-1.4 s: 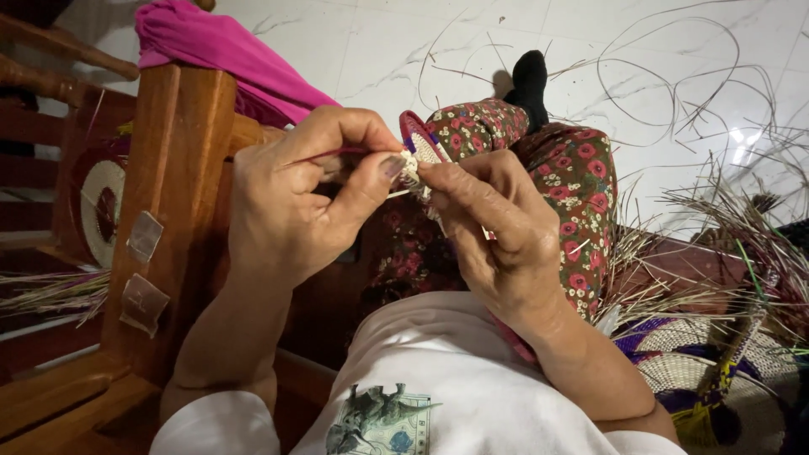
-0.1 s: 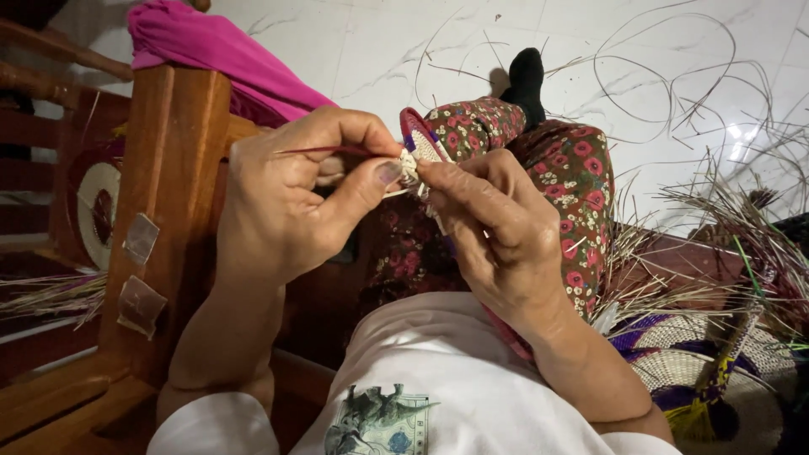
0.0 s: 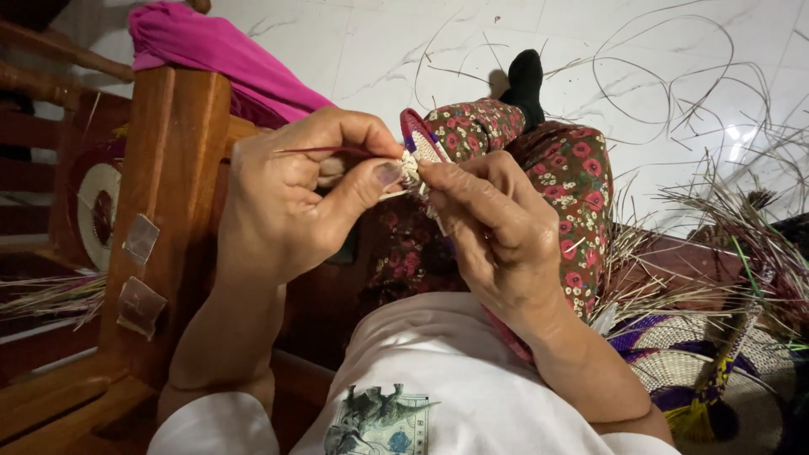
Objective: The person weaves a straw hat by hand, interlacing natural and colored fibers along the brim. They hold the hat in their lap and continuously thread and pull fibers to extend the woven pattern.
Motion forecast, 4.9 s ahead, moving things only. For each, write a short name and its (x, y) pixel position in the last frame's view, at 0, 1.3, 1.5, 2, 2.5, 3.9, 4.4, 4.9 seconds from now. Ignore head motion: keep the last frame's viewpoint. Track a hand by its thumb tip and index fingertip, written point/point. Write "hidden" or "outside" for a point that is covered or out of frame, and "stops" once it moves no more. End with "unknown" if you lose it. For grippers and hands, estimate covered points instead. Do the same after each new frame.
round woven straw piece with red rim and braided fibers: (458, 225) (460, 239) (461, 241) (462, 242) (458, 241) (449, 238) (442, 234) (440, 228)
left hand: (400, 165)/(393, 154) (381, 188)/(394, 161) (387, 179)/(399, 171) (392, 188)/(369, 198) (367, 160)/(340, 179) (366, 157)/(351, 159) (376, 158)/(353, 164) (386, 154)/(363, 164)
right hand: (440, 195)/(431, 165) (403, 196)/(420, 176) (405, 199)/(423, 181) (399, 198)/(418, 183) (391, 190)/(409, 187) (388, 202)/(407, 183) (402, 196)/(401, 171) (424, 181)/(413, 167)

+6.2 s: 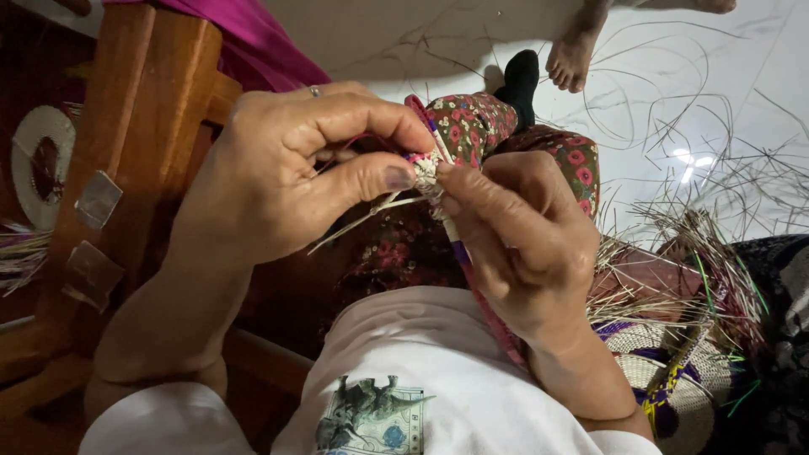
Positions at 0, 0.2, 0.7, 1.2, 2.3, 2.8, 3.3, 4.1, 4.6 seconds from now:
round woven straw piece with red rim and braided fibers: (463, 227) (463, 228) (465, 228) (465, 228) (471, 232) (475, 231) (476, 233) (486, 244) (471, 234)
left hand: (417, 170)/(423, 142) (416, 166)/(422, 138) (414, 166)/(423, 139) (423, 171)/(429, 143) (416, 162)/(431, 146) (411, 162)/(438, 143) (427, 161)/(442, 145) (444, 194)/(457, 182) (421, 191)/(404, 190)
right hand: (449, 196)/(450, 171) (451, 194)/(446, 167) (459, 205)/(457, 172) (456, 196)/(455, 167) (436, 188)/(445, 172) (439, 182)/(451, 173) (446, 181)/(460, 169) (449, 190)/(460, 177) (422, 188)/(440, 176)

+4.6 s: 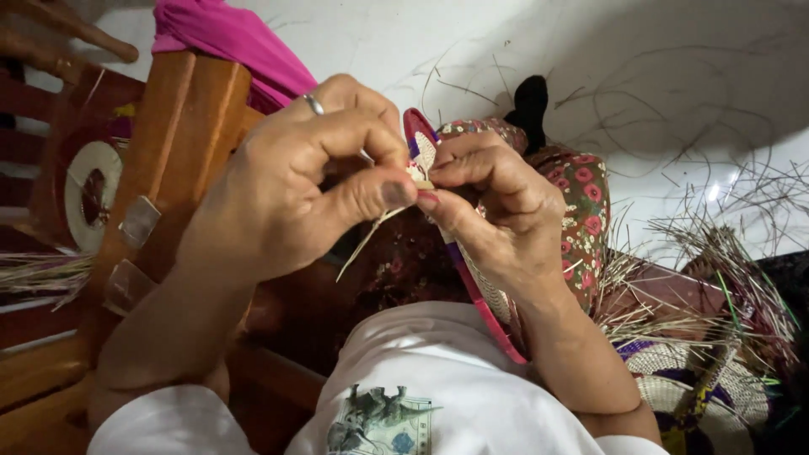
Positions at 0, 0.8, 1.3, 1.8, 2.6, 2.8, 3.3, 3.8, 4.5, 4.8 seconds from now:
round woven straw piece with red rim and braided fibers: (464, 235) (456, 232) (453, 229) (456, 228) (461, 227) (462, 226) (470, 227) (476, 223) (471, 223) (470, 226)
left hand: (414, 194)/(402, 195) (379, 182)/(361, 187) (383, 175)/(363, 185) (393, 167)/(366, 186) (437, 198)/(397, 186) (421, 197)/(409, 165) (420, 183)/(424, 160) (414, 179)/(401, 140) (417, 181)/(403, 141) (405, 176)/(415, 149)
right hand: (421, 196)/(437, 185) (397, 199)/(424, 186) (401, 193)/(430, 184) (404, 194)/(436, 184) (433, 192)/(433, 186) (440, 187)/(442, 196) (455, 194)/(461, 210) (491, 181)/(473, 162) (444, 189)/(446, 200) (441, 193)/(439, 203)

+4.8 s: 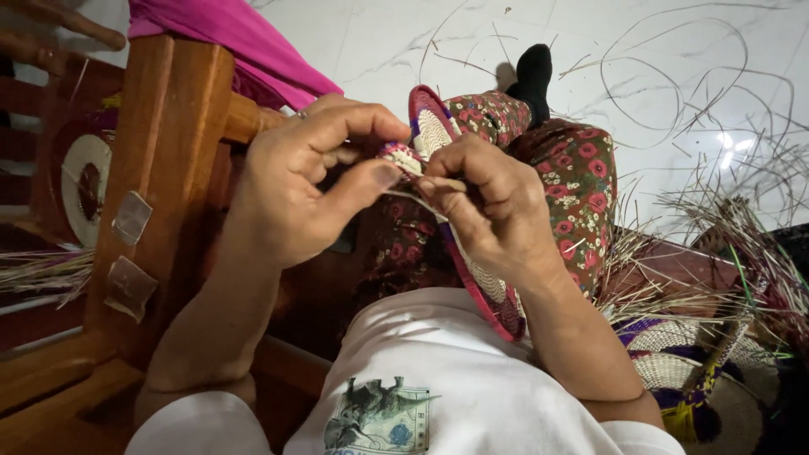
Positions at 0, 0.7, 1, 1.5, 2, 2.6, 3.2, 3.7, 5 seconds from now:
round woven straw piece with red rim and braided fibers: (465, 215) (461, 214) (462, 215) (462, 217) (435, 235) (431, 231) (431, 231) (422, 240) (422, 238)
left hand: (392, 164)/(401, 134) (386, 149)/(401, 138) (374, 151)/(394, 140) (391, 168)/(420, 149) (416, 211)/(411, 156) (379, 194)/(380, 163) (368, 211)/(364, 169) (378, 240)/(402, 203) (359, 249)/(403, 223)
right hand: (433, 180)/(431, 191) (415, 189)/(420, 184) (414, 184)/(417, 184) (435, 187)/(429, 192) (448, 210)/(447, 206) (479, 217)/(474, 243) (422, 204)/(410, 184) (433, 200)/(440, 202) (419, 227)/(423, 230)

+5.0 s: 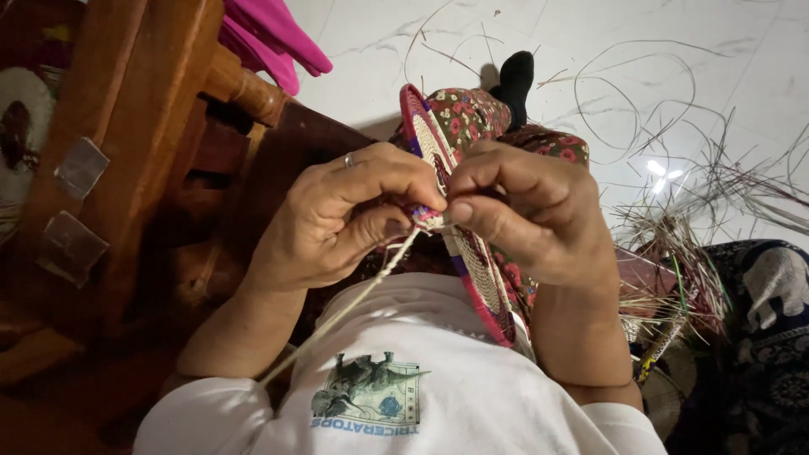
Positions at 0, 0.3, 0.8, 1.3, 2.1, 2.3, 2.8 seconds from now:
round woven straw piece with red rim and braided fibers: (459, 219) (450, 220) (516, 185) (531, 210) (556, 220) (563, 218) (549, 213)
left hand: (405, 222)/(439, 202) (411, 224)/(434, 193) (496, 168)/(515, 119) (539, 175)/(573, 123) (571, 185)/(596, 162) (594, 210)/(601, 163) (570, 174)/(580, 161)
right hand: (454, 208)/(455, 212) (454, 189)/(459, 199) (614, 182)/(587, 166) (550, 177)/(563, 182) (571, 209)/(568, 224) (575, 218)/(567, 220) (562, 218)/(551, 214)

